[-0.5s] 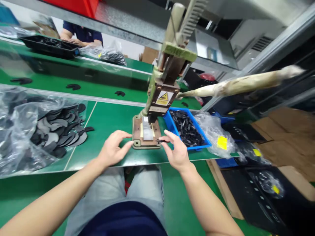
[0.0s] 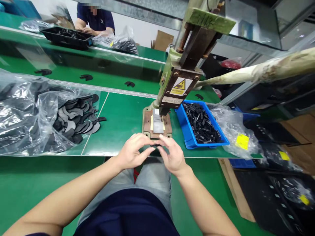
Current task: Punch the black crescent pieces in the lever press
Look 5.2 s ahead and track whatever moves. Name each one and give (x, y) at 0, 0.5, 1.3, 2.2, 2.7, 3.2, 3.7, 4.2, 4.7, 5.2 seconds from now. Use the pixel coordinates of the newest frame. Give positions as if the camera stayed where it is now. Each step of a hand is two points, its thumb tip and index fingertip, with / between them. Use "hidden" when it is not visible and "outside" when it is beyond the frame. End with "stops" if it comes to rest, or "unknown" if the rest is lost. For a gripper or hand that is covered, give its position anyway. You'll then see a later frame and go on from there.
tape-wrapped press lever: (256, 72) (256, 72) (291, 63) (207, 121) (207, 119) (206, 117) (207, 119) (207, 119) (207, 119) (209, 120)
small black clip: (156, 146) (155, 146) (158, 119) hidden hidden hidden hidden hidden hidden hidden
black crescent piece: hidden hidden hidden (100, 118) (100, 117) (124, 121) (126, 117) (126, 117) (125, 115) (138, 120)
black crescent piece: hidden hidden hidden hidden hidden (115, 121) (115, 113) (116, 114) (114, 114) (112, 114)
left hand: (152, 150)/(154, 144) (158, 148)/(151, 148) (156, 120)/(158, 121) (136, 119)/(139, 115) (93, 129)/(95, 121) (116, 124)/(118, 119) (113, 121)/(111, 118) (116, 118)/(122, 111) (127, 123)/(130, 116) (144, 111)/(138, 117)
right hand: (160, 149)/(161, 135) (160, 150)/(157, 138) outside (208, 141)/(207, 147) unknown

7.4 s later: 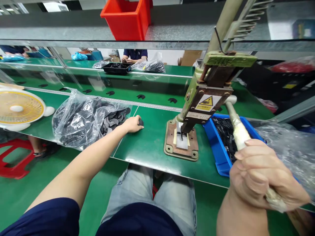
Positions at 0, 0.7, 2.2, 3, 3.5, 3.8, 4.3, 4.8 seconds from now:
tape-wrapped press lever: (244, 141) (245, 142) (245, 142) outside stops
black crescent piece: (182, 135) (182, 135) (182, 135) (174, 142) (176, 158) (171, 156) (174, 154) (175, 168)
black crescent piece: (141, 122) (161, 133) (175, 134) (164, 143) (164, 158) (163, 154) (168, 164) (168, 166)
left hand: (143, 127)/(141, 120) (160, 135)/(161, 132) (180, 132)/(176, 132) (173, 137)/(164, 140) (175, 152)/(165, 155) (170, 147)/(162, 148) (174, 156)/(162, 162) (177, 156)/(161, 159)
right hand: (248, 173)/(244, 178) (247, 171)/(246, 179) (249, 171)/(246, 179) (215, 143)/(227, 133) (172, 157)/(172, 158) (174, 160)/(172, 156) (173, 163)/(173, 164) (175, 167)/(173, 166)

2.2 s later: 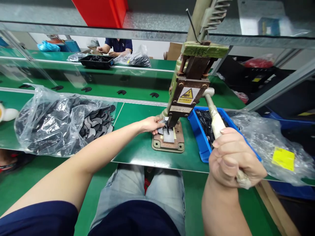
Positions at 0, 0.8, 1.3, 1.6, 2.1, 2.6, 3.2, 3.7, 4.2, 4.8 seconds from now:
tape-wrapped press lever: (220, 130) (294, 71) stops
black crescent piece: (168, 130) (159, 136) (162, 152) (157, 150) (160, 148) (161, 162) (172, 149) hidden hidden hidden
black crescent piece: (161, 128) (149, 138) (148, 154) (148, 149) (153, 159) (153, 160) (169, 148) hidden hidden hidden
left hand: (166, 126)/(163, 126) (157, 132)/(149, 135) (159, 147)/(150, 150) (155, 142)/(148, 143) (159, 150)/(147, 157) (161, 150)/(147, 155) (159, 154)/(168, 151) (146, 130)/(145, 128) (146, 130)/(144, 130) (146, 132)/(144, 132)
right hand: (223, 156)/(221, 164) (195, 134)/(205, 123) (158, 151)/(158, 152) (160, 154)/(158, 150) (159, 157)/(160, 157) (161, 161)/(160, 160) (180, 150)/(175, 148) unknown

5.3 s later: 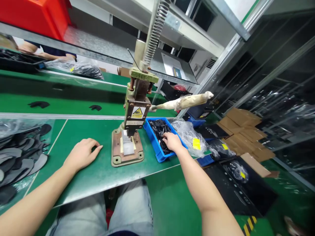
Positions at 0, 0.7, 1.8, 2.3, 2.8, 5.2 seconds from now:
tape-wrapped press lever: (183, 102) (183, 102) (183, 102) (186, 100) (162, 132) (165, 138)
small black clip: hidden (151, 148) (126, 164) (126, 140) hidden hidden
left hand: (102, 147)/(99, 148) (106, 153)/(105, 148) (121, 168)/(122, 165) (121, 141)/(124, 141) (123, 140)/(126, 140) (109, 134)/(98, 133)
right hand: (161, 138)/(162, 137) (156, 143)/(154, 141) (131, 162)/(130, 157) (179, 96)/(178, 80) (159, 143)/(163, 147) (159, 153)/(160, 156)

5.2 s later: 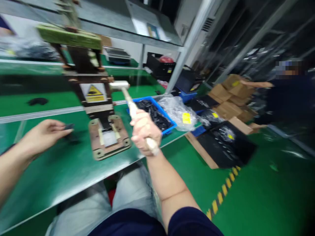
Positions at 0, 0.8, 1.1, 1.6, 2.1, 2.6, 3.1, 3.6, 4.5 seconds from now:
black crescent piece: (69, 128) (96, 131) (98, 131) (92, 130) stops
black crescent piece: hidden (0, 150) (0, 150) (0, 150) (7, 144) (47, 135) (86, 125) (88, 129) (93, 134)
left hand: (79, 127)/(67, 128) (107, 125)/(102, 125) (109, 124)/(105, 124) (97, 124)/(100, 129) (24, 148)/(19, 140) (76, 137)/(74, 139) (95, 123)/(89, 130) (101, 123)/(94, 129) (102, 125)/(96, 131)
right hand: (131, 138)/(136, 141) (133, 133)/(137, 137) (132, 132)/(138, 137) (130, 132)/(139, 134) (130, 131)/(137, 135) (130, 131)/(138, 136) (130, 131)/(137, 136) (130, 132)/(137, 136) (130, 128)/(140, 132)

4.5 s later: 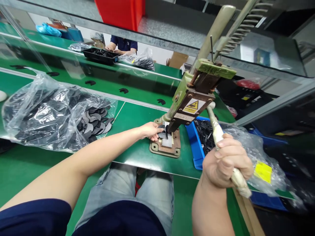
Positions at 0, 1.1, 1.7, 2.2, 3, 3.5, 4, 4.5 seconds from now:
tape-wrapped press lever: (221, 144) (285, 100) stops
black crescent piece: (167, 132) (158, 163) (159, 170) (153, 163) (160, 162) (196, 159) hidden hidden
black crescent piece: (161, 134) (149, 161) (149, 167) (147, 159) (157, 162) (190, 159) hidden hidden
left hand: (166, 129)/(160, 131) (160, 155)/(151, 158) (162, 162)/(154, 163) (156, 150)/(149, 149) (161, 163)/(157, 161) (154, 151)/(156, 145) (149, 139)/(147, 137) (149, 141)/(147, 139)
right hand: (226, 158)/(223, 163) (159, 157)/(160, 159) (160, 162)/(163, 161) (160, 163)/(157, 159) (168, 168)/(163, 162) (198, 157)/(195, 153) (200, 104)/(201, 106) (208, 140)/(210, 136)

